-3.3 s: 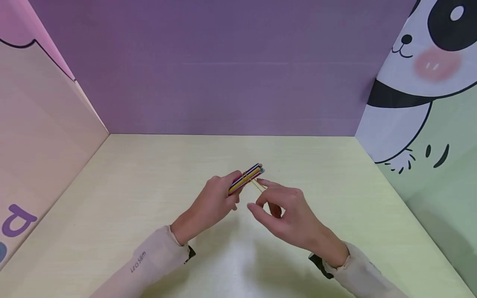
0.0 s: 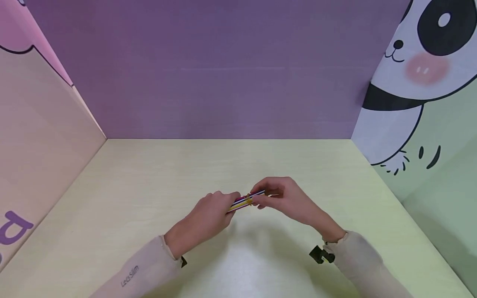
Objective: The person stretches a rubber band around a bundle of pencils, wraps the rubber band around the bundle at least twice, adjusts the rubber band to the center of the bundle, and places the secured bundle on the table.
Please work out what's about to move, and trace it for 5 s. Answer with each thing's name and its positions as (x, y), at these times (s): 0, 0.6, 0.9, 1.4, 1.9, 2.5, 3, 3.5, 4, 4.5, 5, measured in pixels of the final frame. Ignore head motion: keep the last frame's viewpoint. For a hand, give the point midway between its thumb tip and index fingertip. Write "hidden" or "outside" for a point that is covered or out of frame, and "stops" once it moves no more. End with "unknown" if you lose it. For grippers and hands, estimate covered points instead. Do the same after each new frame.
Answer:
bundle of colored pencils: (230, 208) (234, 207) (244, 192) (253, 188) (262, 197) (263, 220) (259, 213) (262, 217) (260, 222) (259, 202) (251, 190)
yellow rubber band: (250, 199) (245, 202) (255, 188) (267, 184) (275, 196) (273, 224) (270, 212) (264, 217) (261, 221) (256, 202) (248, 190)
left hand: (230, 208) (231, 211) (231, 203) (237, 201) (240, 209) (244, 226) (242, 222) (245, 228) (245, 231) (238, 213) (223, 195)
right hand: (245, 196) (235, 203) (247, 186) (257, 184) (272, 195) (254, 218) (262, 217) (256, 223) (250, 229) (270, 205) (261, 193)

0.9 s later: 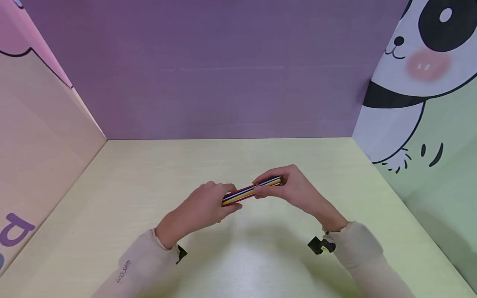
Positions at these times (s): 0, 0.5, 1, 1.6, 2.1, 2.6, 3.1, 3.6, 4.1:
bundle of colored pencils: (244, 193) (254, 189) (263, 198) (264, 222) (260, 214) (263, 218) (262, 223) (260, 203) (251, 190)
yellow rubber band: (256, 190) (267, 185) (276, 197) (275, 225) (271, 214) (265, 218) (262, 222) (257, 203) (249, 190)
left hand: (232, 205) (238, 202) (241, 211) (245, 228) (243, 224) (246, 229) (246, 233) (239, 214) (223, 196)
right hand: (248, 188) (258, 185) (272, 197) (255, 219) (263, 219) (257, 225) (251, 230) (271, 207) (262, 194)

